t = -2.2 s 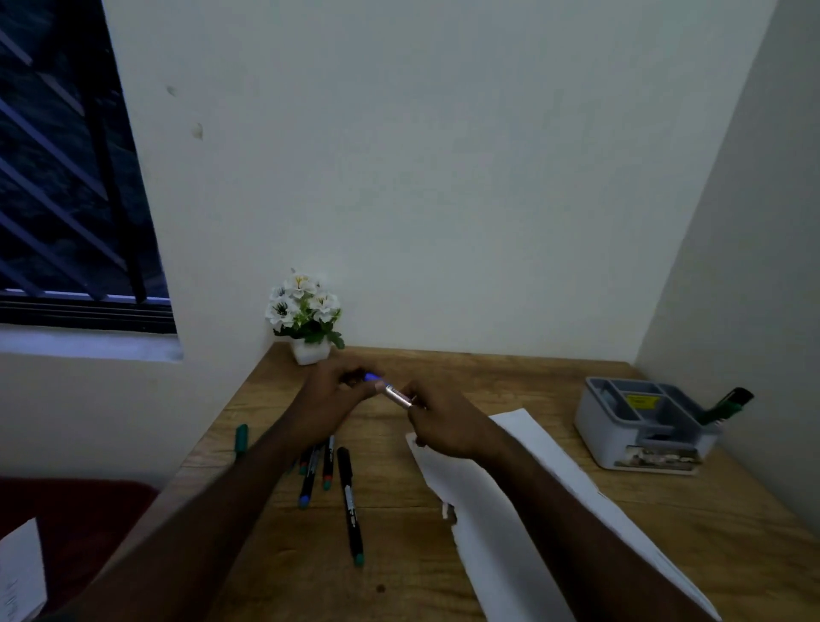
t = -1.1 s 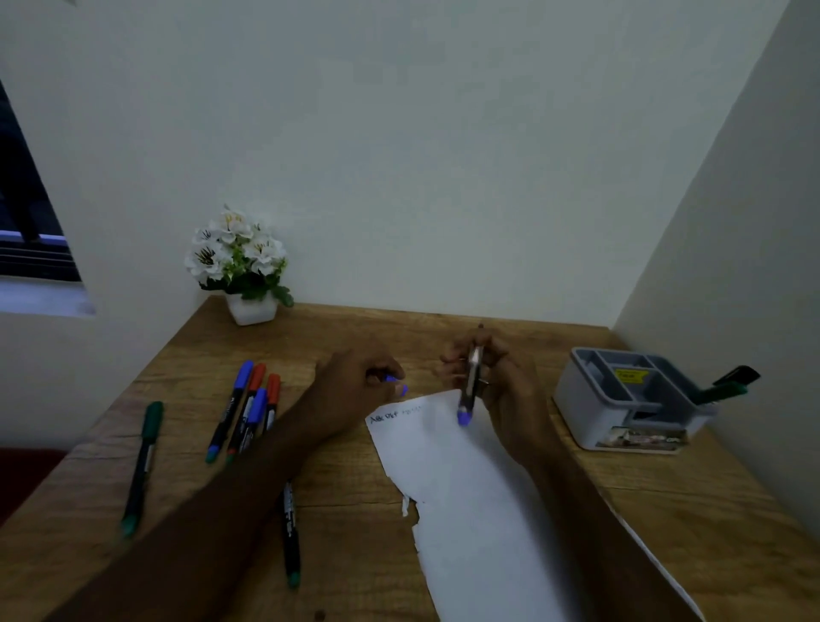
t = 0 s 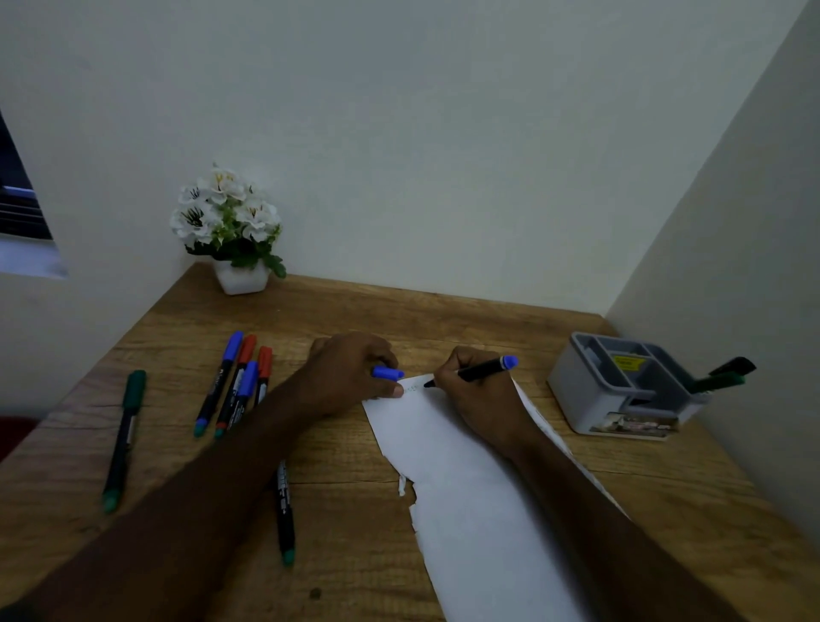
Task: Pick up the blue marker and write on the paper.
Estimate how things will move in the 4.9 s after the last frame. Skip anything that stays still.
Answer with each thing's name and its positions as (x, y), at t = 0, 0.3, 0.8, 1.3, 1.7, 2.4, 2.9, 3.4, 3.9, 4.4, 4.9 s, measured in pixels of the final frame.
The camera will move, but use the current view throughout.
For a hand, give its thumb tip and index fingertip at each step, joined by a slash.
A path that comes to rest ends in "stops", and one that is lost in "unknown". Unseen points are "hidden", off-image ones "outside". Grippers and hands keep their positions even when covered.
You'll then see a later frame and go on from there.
right hand: (439, 373)/(442, 385) (438, 373)/(441, 384) (440, 374)/(443, 386) (440, 372)/(447, 384) (443, 371)/(453, 385) (446, 371)/(455, 383) (446, 368)/(458, 381) (449, 370)/(463, 383) stops

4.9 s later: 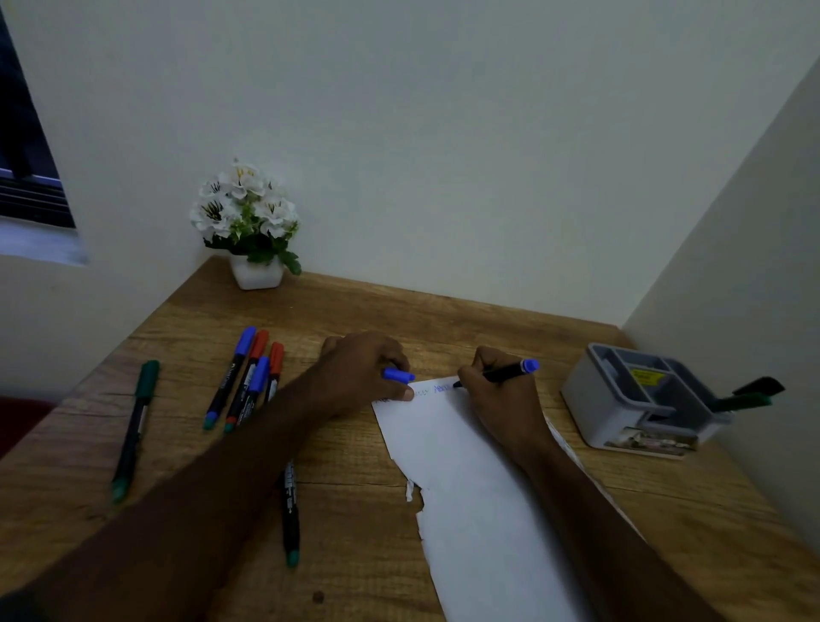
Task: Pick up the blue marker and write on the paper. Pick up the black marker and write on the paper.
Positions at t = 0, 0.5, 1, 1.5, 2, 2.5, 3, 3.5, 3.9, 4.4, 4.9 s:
blue marker: (498, 375) (496, 373) (513, 364) (505, 367) (495, 360) (494, 356) (577, 276) (801, 363) (740, 374) (728, 388) (728, 388)
black marker: (290, 503) (290, 503) (290, 503) (290, 503) (290, 503) (290, 503) hidden hidden hidden hidden (292, 473)
blue marker cap: (398, 376) (398, 376) (414, 364) (434, 354) (443, 358) (446, 356) (569, 339) outside (746, 368) (735, 384) (735, 384)
left hand: (414, 385)/(410, 361) (415, 386)/(410, 361) (412, 369)/(417, 353) (427, 356)/(438, 342) (439, 354)/(449, 355) (437, 346)/(445, 365) (506, 327)/(497, 354) (665, 347)/(654, 366) (653, 353)/(643, 365) (565, 338)/(553, 360) (285, 341)/(262, 368)
right hand: (465, 372)/(479, 386) (464, 370)/(474, 383) (478, 359)/(483, 369) (483, 363)/(487, 367) (469, 355)/(482, 368) (467, 349)/(484, 366) (572, 325)/(579, 325) (808, 346)/outside (733, 376)/(748, 385) (617, 338)/(621, 347) (286, 413)/(312, 404)

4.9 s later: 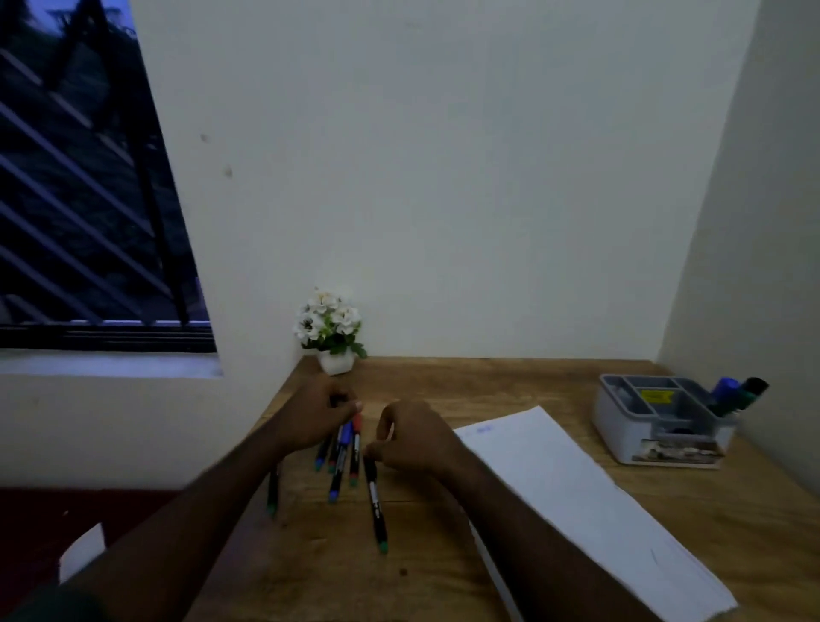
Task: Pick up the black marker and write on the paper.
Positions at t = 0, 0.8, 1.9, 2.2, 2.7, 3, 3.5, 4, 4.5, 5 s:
black marker: (375, 500) (463, 400) (534, 418) (545, 404) (540, 412) stops
black marker cap: (369, 464) (453, 398) (476, 422) stops
torn white paper sheet: (577, 516) (577, 516) (534, 518) (525, 515) stops
left hand: (360, 402)/(348, 422) (445, 389)/(453, 391) (480, 427)/(470, 399) stops
right hand: (367, 452)/(383, 444) (462, 401)/(464, 412) (509, 395)/(502, 417) (513, 415)/(519, 421) (510, 420)/(518, 425) (505, 418)/(516, 424) (508, 418)/(520, 424) (509, 417)/(521, 422) stops

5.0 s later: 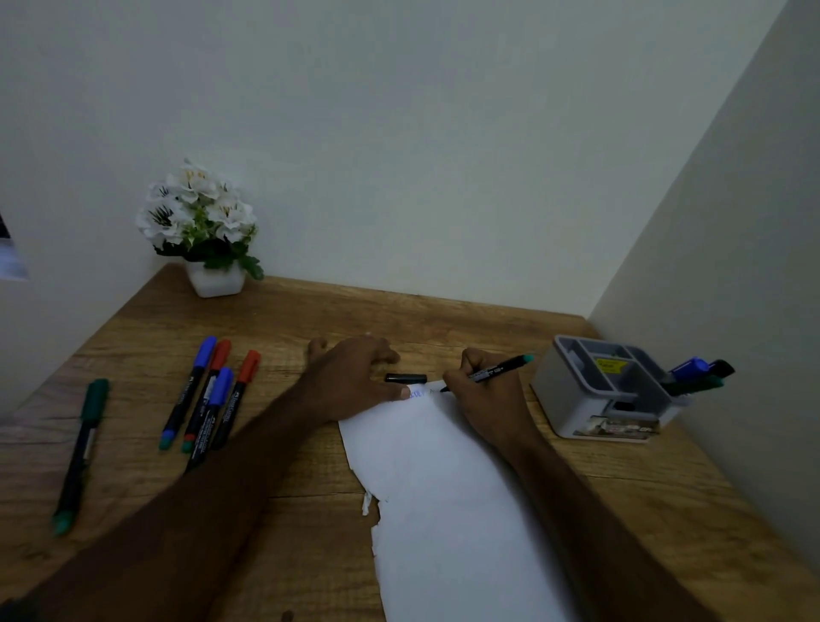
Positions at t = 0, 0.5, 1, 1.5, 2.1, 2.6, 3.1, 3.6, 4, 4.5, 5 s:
black marker: (488, 373) (488, 372) (488, 370) (491, 370) (493, 369) (493, 369) (491, 374) (514, 365) (491, 365) (491, 363) (488, 338)
black marker cap: (406, 378) (406, 377) (405, 378) (406, 378) (406, 378) (405, 378) (411, 378) (421, 355) (436, 362) (440, 370) (452, 353)
left hand: (410, 385)/(397, 352) (409, 385)/(397, 351) (409, 385)/(398, 351) (409, 385)/(398, 350) (410, 384)/(397, 350) (410, 385)/(398, 352) (408, 372)/(407, 367) (410, 345)/(420, 348) (425, 353)/(432, 357) (427, 366)/(428, 379) (435, 359)/(446, 364)
right hand: (450, 378)/(471, 387) (451, 376)/(471, 386) (452, 375)/(472, 383) (453, 375)/(472, 384) (456, 376)/(476, 383) (457, 374)/(474, 381) (460, 369)/(459, 382) (476, 354)/(483, 368) (454, 359)/(465, 368) (449, 357)/(475, 371) (439, 359)/(435, 358)

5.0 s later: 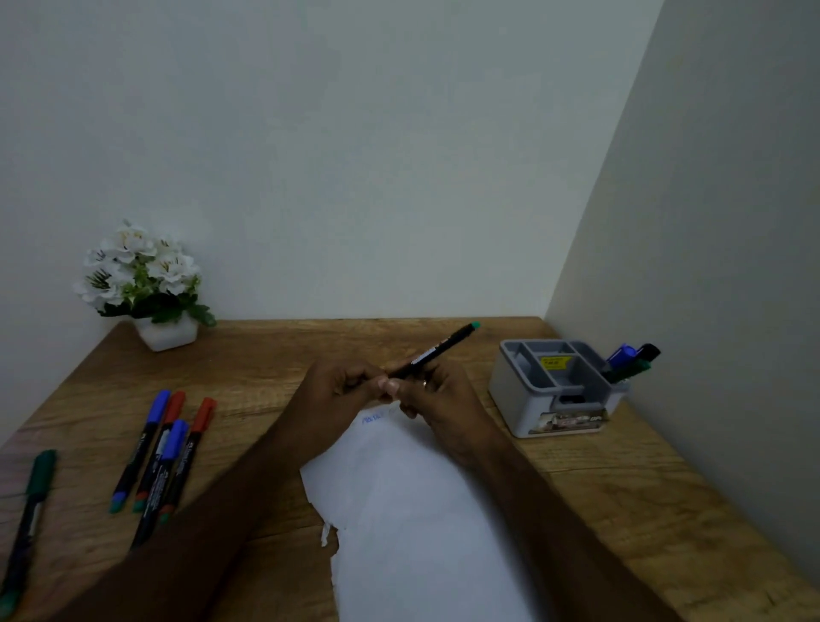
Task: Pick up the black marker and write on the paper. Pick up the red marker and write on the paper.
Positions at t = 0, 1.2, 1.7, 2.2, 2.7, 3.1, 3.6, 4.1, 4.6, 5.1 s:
black marker: (430, 354) (643, 323) (620, 328) (622, 333) (612, 345) (604, 355) stops
red marker: (187, 457) (187, 457) (187, 457) (187, 457) (187, 457) (187, 457) (183, 481) (219, 381) (384, 395) (405, 389)
black marker cap: (398, 373) (685, 299) (624, 318) (625, 327) (616, 338) (609, 348) stops
red marker cap: (202, 414) (202, 414) (202, 414) (202, 414) (202, 414) (206, 401) (209, 384) (213, 368) (373, 390) (378, 385)
left hand: (384, 380)/(396, 384) (531, 346)/(520, 362) (541, 349)/(531, 363) (540, 349)/(531, 364) (484, 347)/(474, 370) (268, 382)/(254, 412) (129, 435)/(133, 435) (192, 383)/(197, 359) (368, 393)/(371, 391) (362, 380)/(370, 385)
right hand: (387, 380)/(385, 380) (647, 296)/(654, 303) (597, 327)/(612, 329) (604, 329)/(611, 332) (555, 325)/(561, 325) (301, 412)/(304, 408) (177, 438)/(171, 445) (219, 405)/(214, 406) (382, 397)/(385, 400) (405, 386)/(394, 372)

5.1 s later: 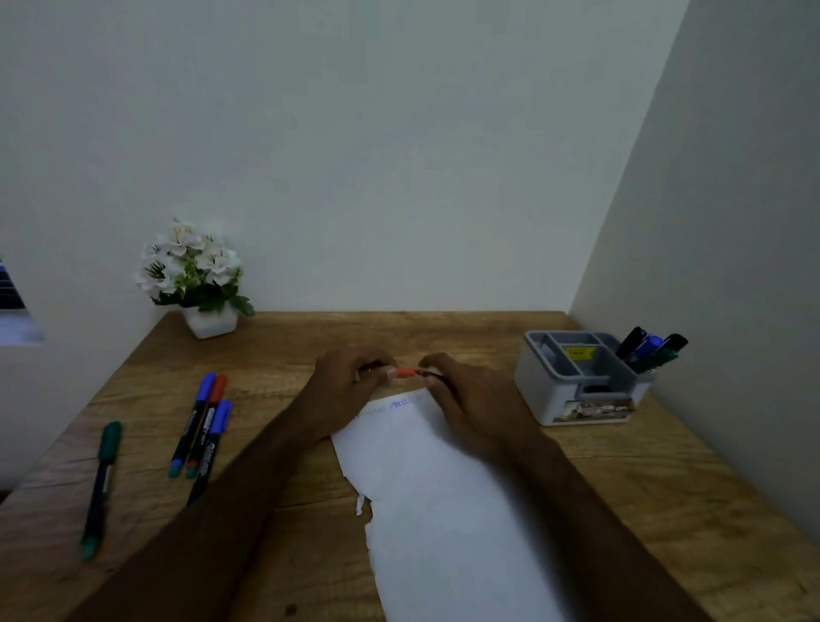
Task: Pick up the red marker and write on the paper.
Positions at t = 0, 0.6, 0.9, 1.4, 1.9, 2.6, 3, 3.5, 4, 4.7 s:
red marker: (432, 376) (481, 389) (481, 380) (479, 376) (477, 376) (475, 376) (478, 374) stops
red marker cap: (405, 373) (385, 387) (384, 400) stops
left hand: (391, 366)/(399, 371) (381, 379)/(378, 382) (392, 398)/(389, 375) (395, 402)/(389, 374) stops
right hand: (433, 371)/(422, 359) (449, 359)/(442, 382) (442, 382)/(439, 385) (440, 391)/(449, 400) (440, 389)/(457, 394) (438, 388)/(455, 393) (441, 386)/(459, 391) stops

